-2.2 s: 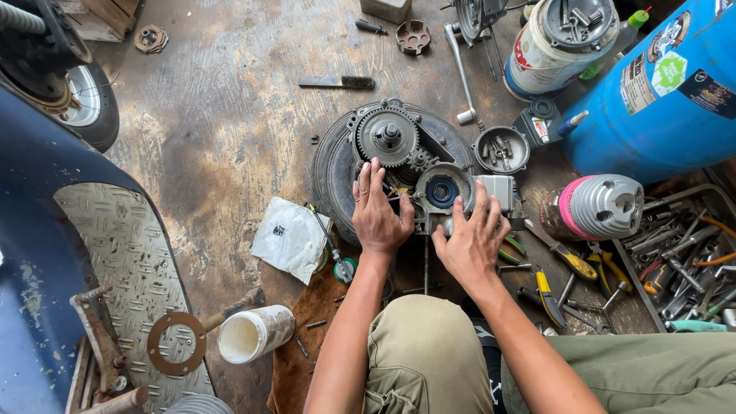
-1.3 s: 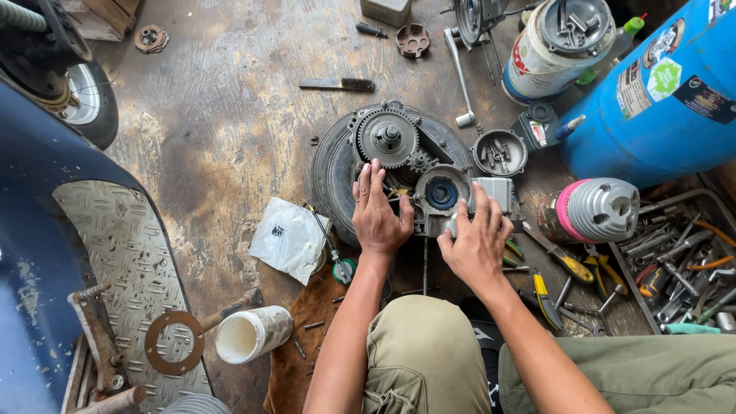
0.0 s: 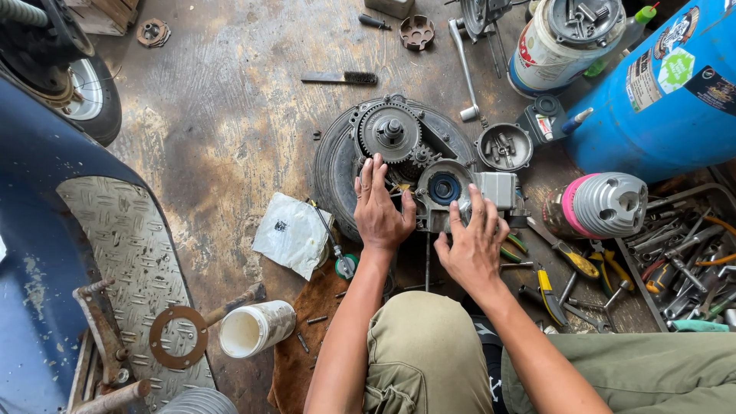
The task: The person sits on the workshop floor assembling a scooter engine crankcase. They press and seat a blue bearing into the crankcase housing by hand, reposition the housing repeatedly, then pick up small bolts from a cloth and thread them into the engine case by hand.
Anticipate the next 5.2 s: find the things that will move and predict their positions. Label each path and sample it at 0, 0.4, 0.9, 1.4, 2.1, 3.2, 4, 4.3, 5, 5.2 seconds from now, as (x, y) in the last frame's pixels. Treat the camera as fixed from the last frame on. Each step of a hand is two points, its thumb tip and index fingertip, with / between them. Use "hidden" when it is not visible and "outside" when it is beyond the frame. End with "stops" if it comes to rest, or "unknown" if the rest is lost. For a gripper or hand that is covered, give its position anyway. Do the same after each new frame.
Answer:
right hand: (444, 234)/(453, 207) (451, 234)/(456, 200) (451, 247)/(461, 209) (455, 246)/(477, 205) (478, 241)/(500, 206) (462, 252)/(462, 235) (446, 249)/(452, 209) (447, 248)/(456, 204) (438, 239)/(459, 199) (436, 239)/(459, 200)

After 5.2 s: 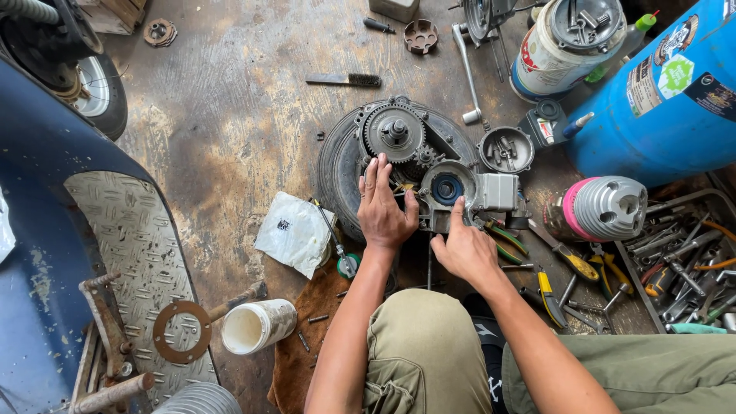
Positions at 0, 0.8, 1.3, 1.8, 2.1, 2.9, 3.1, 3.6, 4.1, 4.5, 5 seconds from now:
right hand: (439, 239)/(463, 201) (440, 241)/(461, 204) (440, 248)/(461, 205) (451, 247)/(463, 203) (450, 245)/(459, 205) (454, 239)/(460, 201) (454, 238)/(455, 202) (454, 238)/(451, 203) (444, 240)/(444, 223) (452, 237)/(462, 197) (449, 241)/(453, 199)

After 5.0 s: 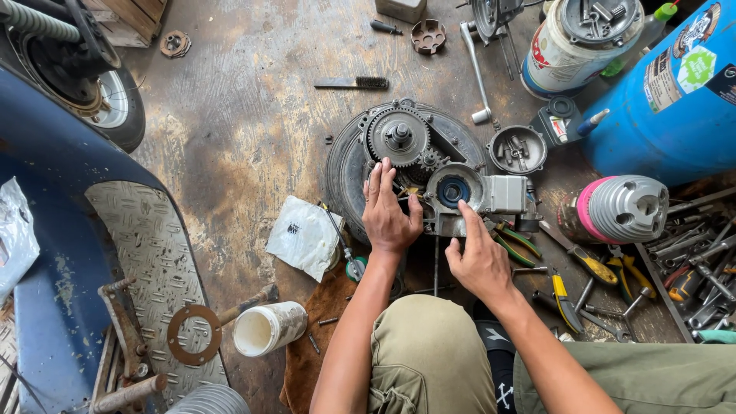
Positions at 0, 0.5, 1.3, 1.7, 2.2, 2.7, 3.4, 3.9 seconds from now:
right hand: (457, 243)/(460, 201) (457, 243)/(461, 200) (457, 243)/(462, 201) (455, 244)/(462, 201) (456, 245)/(457, 200) (457, 245)/(455, 195) (458, 238)/(458, 183) (457, 234)/(456, 178)

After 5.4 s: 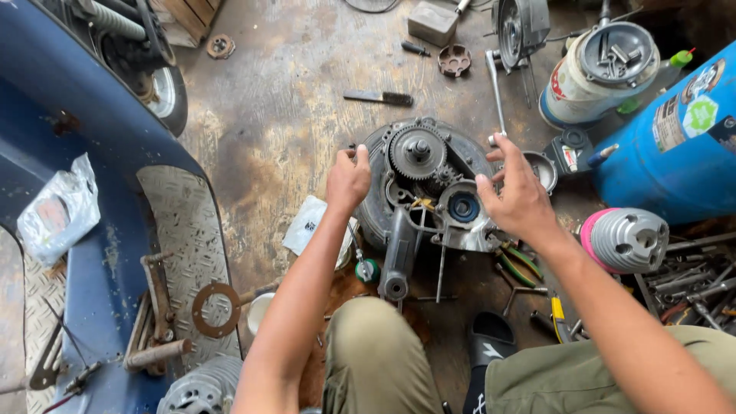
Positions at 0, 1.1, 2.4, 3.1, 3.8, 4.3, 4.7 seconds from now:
left hand: (365, 149)/(355, 157) (398, 135)/(385, 153) (392, 125)/(396, 134) (370, 125)/(384, 137) (398, 160)/(390, 189) stops
right hand: (481, 177)/(498, 134) (462, 146)/(482, 112) (475, 133)/(498, 89) (488, 151)/(508, 111) (484, 178)/(493, 166) (486, 177)/(495, 163) (490, 182)/(497, 155)

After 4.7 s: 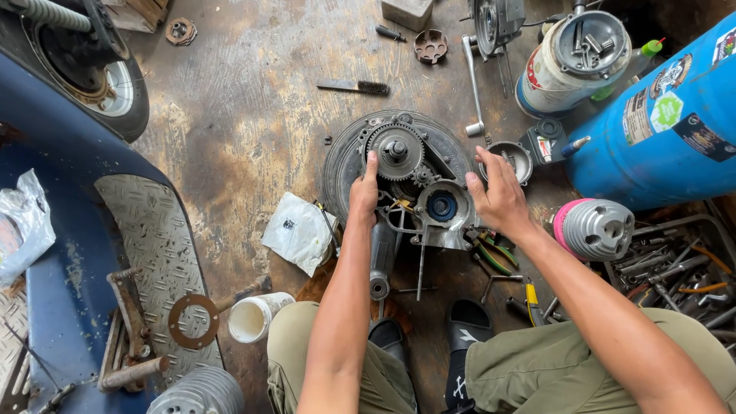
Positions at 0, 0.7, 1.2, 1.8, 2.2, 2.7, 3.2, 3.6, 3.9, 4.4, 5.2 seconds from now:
left hand: (378, 150)/(369, 177) (361, 172)/(373, 195) (357, 169)/(363, 176) (362, 178)/(350, 175) (387, 197)/(362, 197) (399, 195)/(376, 197) stops
right hand: (469, 174)/(476, 146) (477, 197)/(479, 167) (478, 192)/(477, 165) (471, 196)/(473, 170) (442, 230)/(450, 195) (437, 227)/(434, 190) (436, 220)/(437, 187) (435, 220)/(437, 186) (434, 220)/(437, 184) (435, 216)/(444, 182) (436, 228)/(429, 198)

